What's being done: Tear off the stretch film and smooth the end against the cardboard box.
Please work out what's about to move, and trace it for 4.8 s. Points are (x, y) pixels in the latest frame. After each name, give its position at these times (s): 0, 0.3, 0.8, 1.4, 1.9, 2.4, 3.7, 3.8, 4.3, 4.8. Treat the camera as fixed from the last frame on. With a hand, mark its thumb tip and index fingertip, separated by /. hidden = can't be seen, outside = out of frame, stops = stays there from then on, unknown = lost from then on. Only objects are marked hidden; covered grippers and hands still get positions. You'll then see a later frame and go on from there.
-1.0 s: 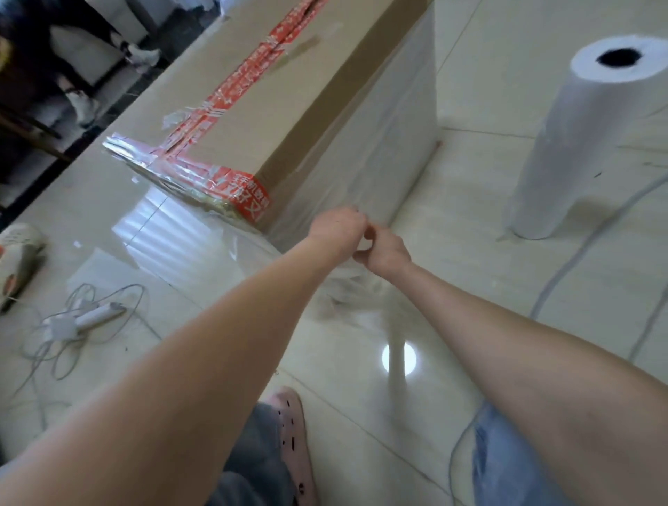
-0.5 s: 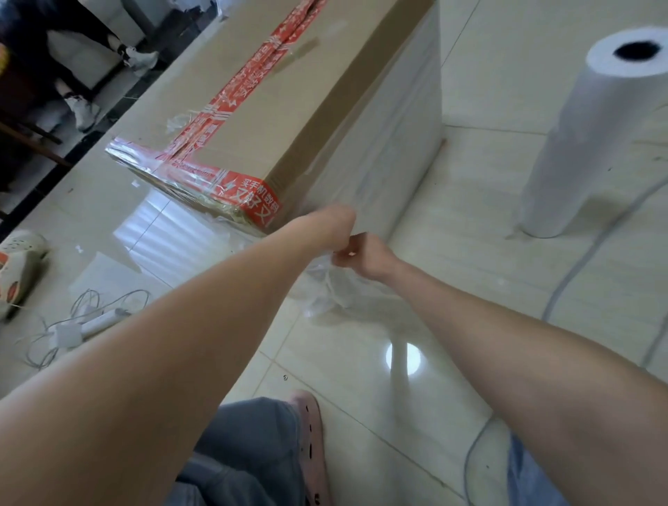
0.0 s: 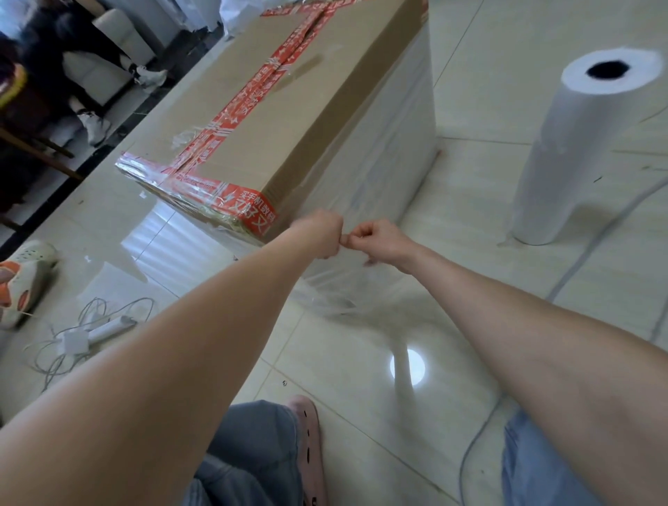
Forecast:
clear stretch film end: (339, 266) (349, 243) (347, 238) (359, 206) (360, 188) (364, 207) stops
left hand: (329, 251)/(328, 248) (334, 222)/(335, 223) (337, 221)/(331, 231) (356, 189)/(348, 189) (348, 150)/(355, 154) (352, 210)/(365, 186) (359, 216)/(373, 178) (359, 216)/(373, 178) (359, 218)/(375, 178) (362, 214)/(376, 173)
right hand: (341, 243)/(348, 250) (367, 226)/(367, 235) (369, 209)/(373, 220) (367, 209)/(373, 206) (371, 206)/(373, 208) (392, 208)/(409, 201) (364, 216)/(379, 219) (366, 217)/(379, 219) (371, 221)/(384, 226) (374, 223)/(386, 229)

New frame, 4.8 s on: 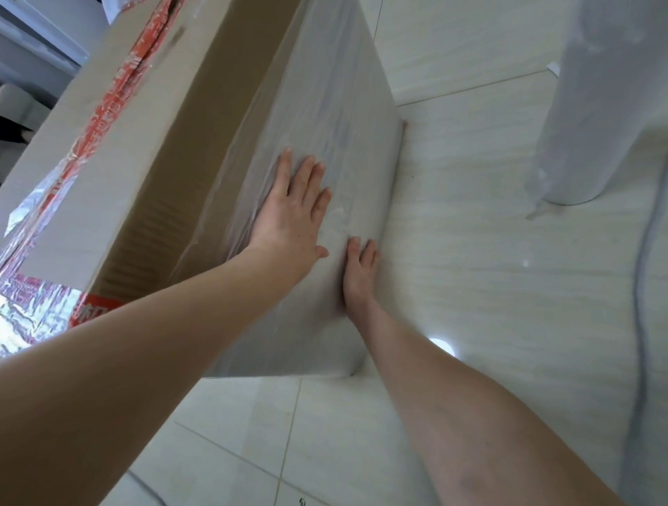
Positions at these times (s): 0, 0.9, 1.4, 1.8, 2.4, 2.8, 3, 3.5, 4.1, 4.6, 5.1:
clear stretch film end: (332, 232) (339, 224) (306, 225) (333, 226) (321, 229) (316, 234) (313, 238) (313, 238) (313, 238) (317, 218) (311, 212)
left hand: (331, 239)/(332, 173) (342, 221)/(348, 170) (326, 227)/(329, 176) (356, 233)/(361, 185) (353, 248)/(353, 197) (356, 242)/(354, 200) (357, 230)/(361, 206) (388, 232)/(394, 191) (354, 178)/(362, 151) (325, 207)/(320, 147) (340, 175)/(331, 109)
right hand: (353, 240)/(371, 241) (362, 223)/(386, 217) (330, 222)/(353, 214) (376, 229)/(395, 227) (371, 236)/(387, 235) (370, 236)/(376, 238) (383, 233)/(404, 229) (436, 232)/(435, 210) (500, 192)/(504, 138) (341, 214)/(361, 204) (365, 193)/(387, 191)

